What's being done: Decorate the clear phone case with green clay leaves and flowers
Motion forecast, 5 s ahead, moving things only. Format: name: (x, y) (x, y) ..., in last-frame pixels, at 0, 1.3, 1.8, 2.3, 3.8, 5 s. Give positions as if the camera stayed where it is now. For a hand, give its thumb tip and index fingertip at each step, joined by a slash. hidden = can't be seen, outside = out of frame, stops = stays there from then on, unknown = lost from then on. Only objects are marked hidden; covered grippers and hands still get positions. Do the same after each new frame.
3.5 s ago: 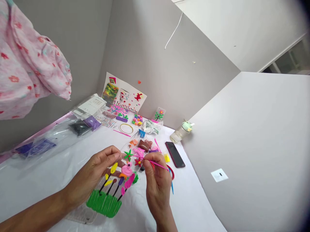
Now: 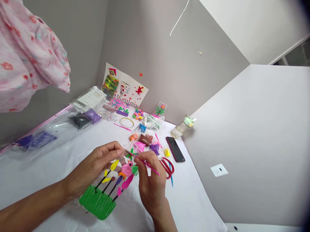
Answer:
clear phone case with clay grass and flowers: (112, 182) (111, 181) (114, 181) (115, 174) (115, 174) (116, 150)
pink clay sculpting tool: (143, 162) (147, 161) (147, 160) (153, 164) (153, 161) (139, 159)
left hand: (126, 150)/(121, 159) (127, 150)/(121, 159) (129, 151)/(123, 161) (125, 146)/(121, 154) (124, 145)/(120, 151) (111, 129)/(114, 132)
right hand: (140, 159)/(135, 164) (144, 160)/(138, 164) (143, 158)/(139, 164) (147, 160)/(145, 162) (148, 155)/(145, 160) (128, 156)/(128, 159)

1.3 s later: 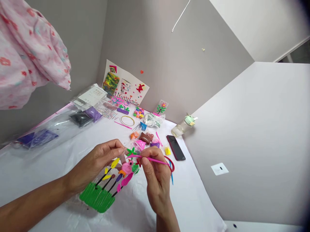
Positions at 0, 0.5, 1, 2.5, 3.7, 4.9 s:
clear phone case with clay grass and flowers: (113, 179) (116, 179) (117, 172) (117, 171) (118, 148) hidden
pink clay sculpting tool: (148, 159) (148, 158) (155, 162) (155, 159) (140, 157) hidden
left hand: (129, 148)/(122, 157) (130, 149)/(124, 158) (127, 144)/(122, 151) (126, 143)/(121, 149) (112, 126)/(115, 130) (114, 135)/(120, 138)
right hand: (145, 158)/(140, 162) (145, 156)/(141, 162) (148, 158)/(147, 160) (150, 153)/(147, 158) (130, 154)/(129, 157) unknown

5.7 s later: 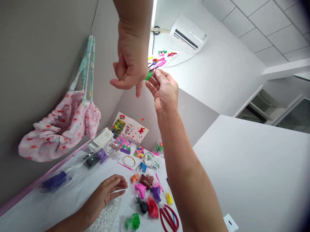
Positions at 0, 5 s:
clear phone case with clay tree, red sun and pink base: (159, 148) (171, 133)
right hand: (158, 64)/(155, 71) (172, 148)/(173, 146)

